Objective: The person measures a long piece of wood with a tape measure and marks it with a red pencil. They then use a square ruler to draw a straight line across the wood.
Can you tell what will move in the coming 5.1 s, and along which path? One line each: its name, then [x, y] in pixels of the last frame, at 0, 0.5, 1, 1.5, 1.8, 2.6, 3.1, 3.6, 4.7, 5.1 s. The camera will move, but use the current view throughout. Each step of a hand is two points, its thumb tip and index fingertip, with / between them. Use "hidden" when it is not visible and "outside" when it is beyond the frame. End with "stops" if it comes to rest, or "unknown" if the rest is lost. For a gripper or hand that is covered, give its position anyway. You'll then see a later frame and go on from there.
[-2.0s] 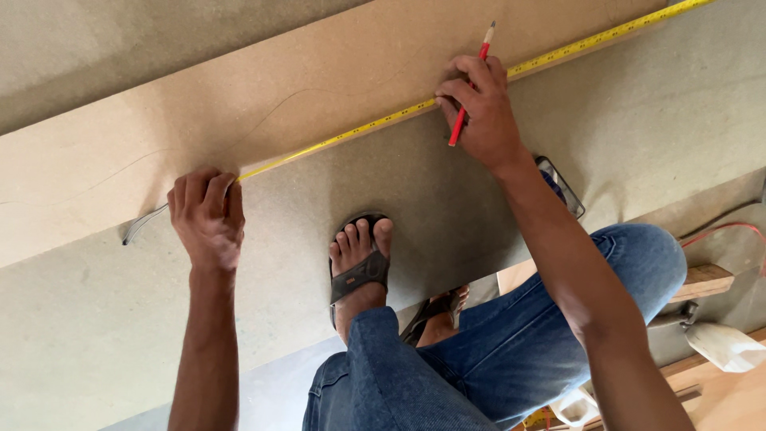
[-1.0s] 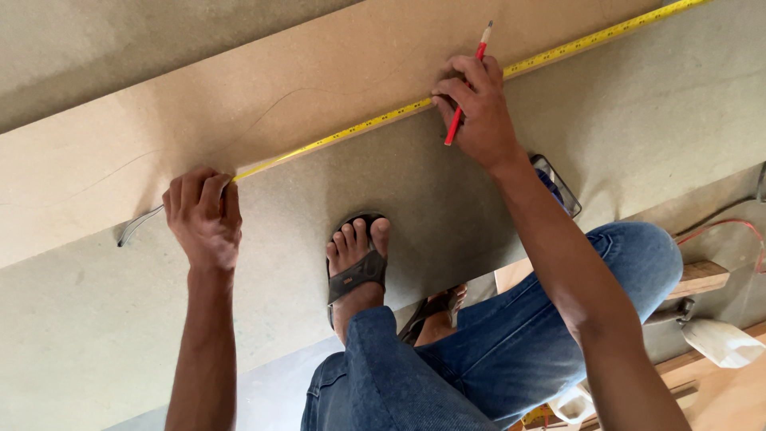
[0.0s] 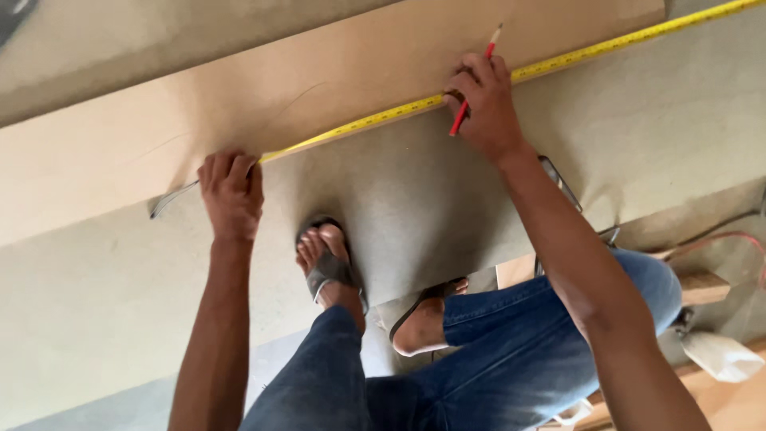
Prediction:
yellow tape measure: [247, 166] [251, 164] [252, 166] [250, 167] [251, 171] [123, 205] [127, 200] [134, 202] [123, 208] [116, 209]
red pencil: [476, 81] [477, 84] [474, 79] [473, 80] [469, 81] [456, 67] [460, 63] [464, 66] [247, 213] [212, 213]
left hand: [256, 163]/[255, 163] [254, 166]/[254, 168] [255, 165]/[255, 164] [253, 163]/[253, 166] [250, 166]/[251, 169] [144, 195]/[134, 194] [136, 192]/[130, 195] [143, 191]/[135, 192] [139, 201]/[130, 205] [141, 200]/[132, 203]
right hand: [445, 97]/[449, 86] [445, 101]/[449, 91] [447, 102]/[452, 85] [445, 100]/[450, 88] [440, 102]/[447, 89] [435, 93]/[441, 81] [440, 88]/[440, 84] [447, 89]/[448, 87] [232, 206]/[231, 184] [187, 202]/[183, 196]

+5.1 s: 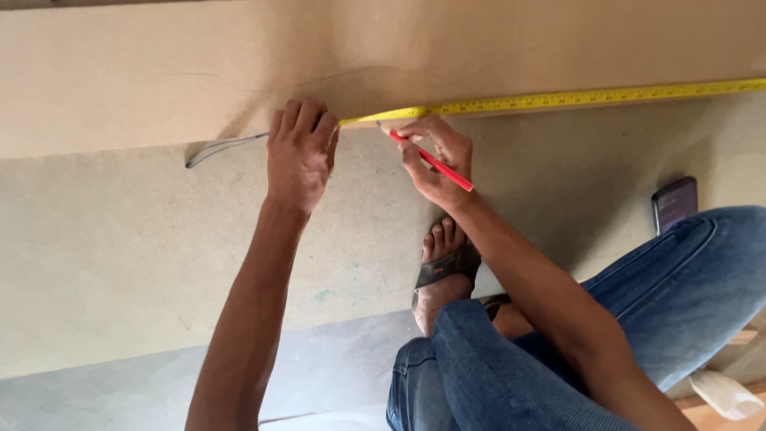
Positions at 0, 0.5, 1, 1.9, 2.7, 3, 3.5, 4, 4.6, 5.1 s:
red pencil: [429, 159] [434, 138] [436, 139] [436, 138] [438, 139] [447, 134] [439, 137] [427, 142] stops
right hand: [404, 141]/[401, 133] [399, 132]/[396, 126] [401, 128]/[397, 121] [403, 129]/[396, 125] [405, 133]/[399, 131] [409, 135]/[403, 131] [404, 132]/[399, 124] [394, 133]/[387, 123] stops

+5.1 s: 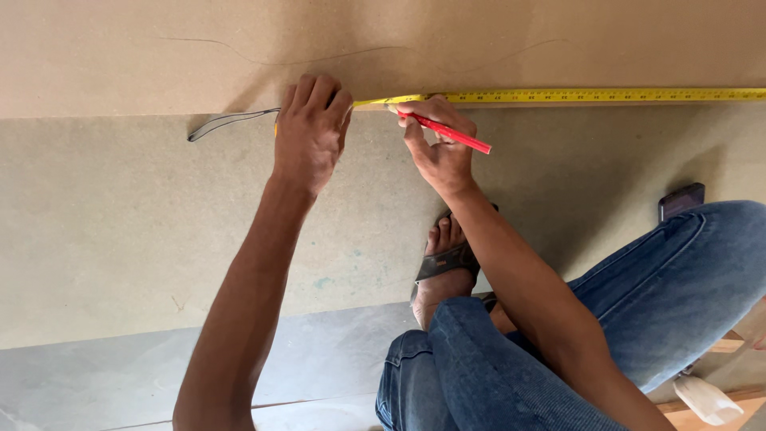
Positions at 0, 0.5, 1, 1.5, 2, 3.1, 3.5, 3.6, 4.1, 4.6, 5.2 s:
yellow tape measure: [326, 109] [328, 109] [341, 108] [351, 107] [261, 156] [330, 134] [187, 95] [189, 87] [159, 91] [168, 97] [170, 93]
red pencil: [440, 128] [447, 127] [435, 54] outside [518, 38] [501, 64] [520, 62] [525, 60] [545, 95] [559, 93] [557, 88]
long wooden board: [436, 42] [436, 42] [436, 42] [451, 41] [442, 57] [417, 52] stops
left hand: [347, 105]/[346, 102] [349, 105]/[348, 101] [350, 112]/[355, 97] [363, 101]/[362, 100] [282, 144]/[281, 136] [350, 148]/[342, 127] [210, 80]/[207, 76] [206, 99]/[201, 86] [188, 94]/[173, 94] [181, 99]/[168, 98] [182, 100]/[167, 101]
right hand: [410, 117]/[402, 107] [414, 121]/[407, 114] [415, 137]/[420, 15] [447, 119]/outside [483, 160]/[512, 36] [484, 103]/[487, 94] [515, 80]/[509, 70] [503, 92]/[500, 84] [518, 109]/[521, 102] [530, 107]/[533, 103] [531, 106]/[533, 102]

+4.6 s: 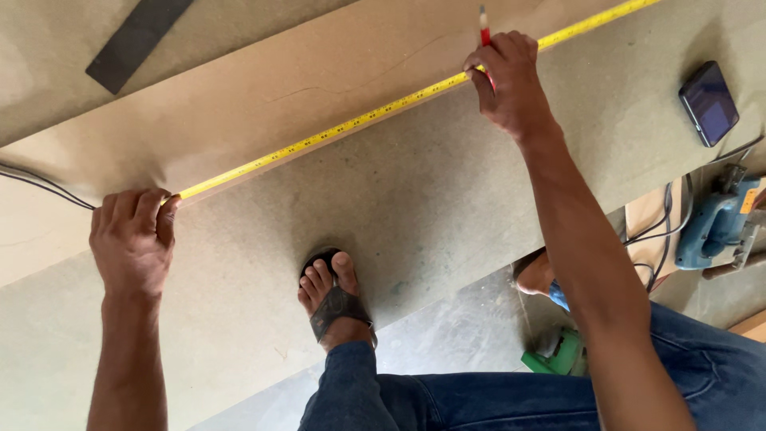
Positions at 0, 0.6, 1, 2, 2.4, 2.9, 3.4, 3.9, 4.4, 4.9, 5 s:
yellow tape measure: [158, 205] [159, 201] [193, 191] [244, 174] [259, 170] [245, 178] [245, 177] [244, 178] [213, 192] [149, 215] [153, 214]
red pencil: [488, 50] [487, 46] [555, 24] [472, 50] [479, 43] [487, 42] [488, 42] [487, 45] [486, 45] [494, 49] [495, 46]
left hand: [174, 201]/[163, 205] [175, 202]/[163, 208] [209, 183]/[201, 189] [260, 165]/[255, 171] [275, 164]/[267, 167] [256, 171]/[252, 173] [255, 172]/[252, 172] [254, 172]/[254, 174] [228, 184]/[218, 185] [168, 206]/[160, 210] [171, 206]/[163, 209]
right hand: [469, 74]/[469, 70] [472, 72]/[471, 69] [536, 51]/[532, 45] [460, 82]/[460, 75] [467, 73]/[469, 67] [473, 71]/[475, 67] [472, 72]/[476, 70] [469, 73]/[474, 70] [474, 72]/[474, 68] [484, 73]/[481, 72] [484, 72]/[480, 72]

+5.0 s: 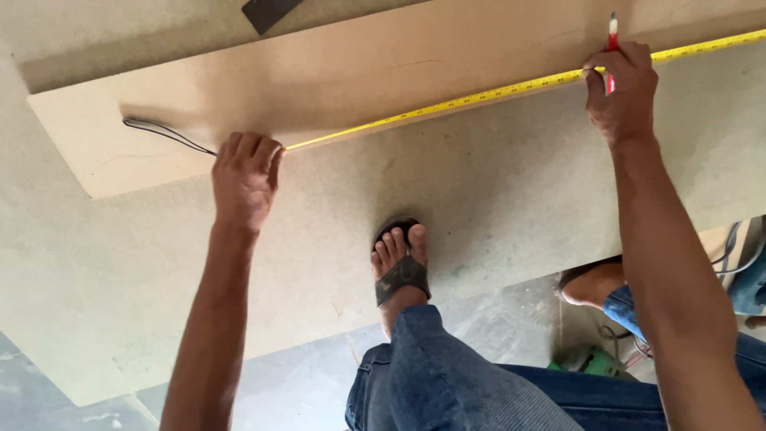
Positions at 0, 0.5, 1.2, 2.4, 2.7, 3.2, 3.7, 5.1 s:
yellow tape measure: [264, 154] [273, 155] [287, 149] [257, 162] [248, 165] [246, 168] stops
red pencil: [613, 54] [611, 56] [609, 56] [630, 50] [508, 99] [393, 143] [384, 153] [382, 152]
left hand: [283, 150]/[277, 151] [283, 154]/[281, 157] [266, 162]/[267, 166] [278, 160]/[285, 151] stops
right hand: [593, 78]/[592, 77] [588, 77]/[591, 67] [588, 76]/[594, 66] [607, 82]/[607, 50] [499, 99]/[509, 71] [367, 148]/[362, 142] [357, 151]/[348, 143] [355, 151]/[347, 145]

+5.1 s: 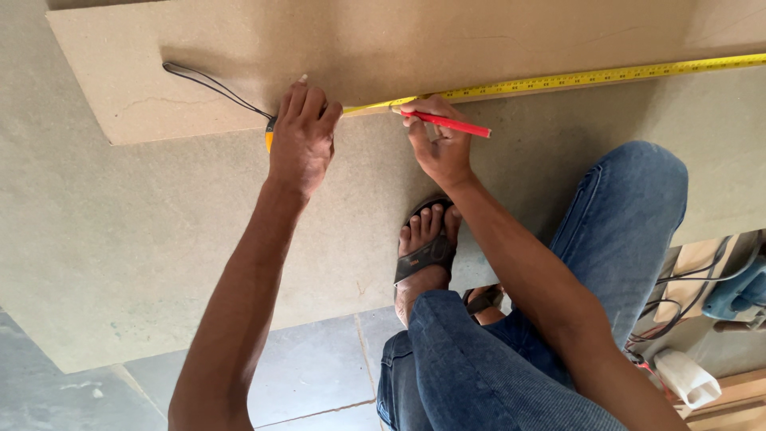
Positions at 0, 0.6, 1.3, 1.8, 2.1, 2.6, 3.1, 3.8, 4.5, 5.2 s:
yellow tape measure: [290, 126] [290, 126] [291, 128] [290, 126] [289, 126] [289, 127] [289, 127] [291, 127] [371, 231] [362, 154]
red pencil: [442, 121] [445, 121] [435, 129] [432, 127] [430, 127] [434, 129] [433, 126] [453, 125] [489, 198] [407, 164]
left hand: [326, 118]/[333, 110] [326, 119]/[333, 111] [326, 115]/[333, 109] [327, 116]/[333, 110] [329, 116]/[333, 111] [328, 115]/[332, 109] [328, 117]/[332, 110] [330, 115]/[338, 106] [410, 206]/[407, 205] [322, 131]/[342, 120]
right hand: [411, 117]/[405, 109] [411, 121]/[407, 114] [406, 121]/[402, 115] [401, 120]/[397, 112] [399, 119]/[396, 112] [401, 120]/[398, 114] [400, 116]/[398, 112] [411, 127]/[414, 131] [455, 214]/[450, 213] [373, 164]/[364, 130]

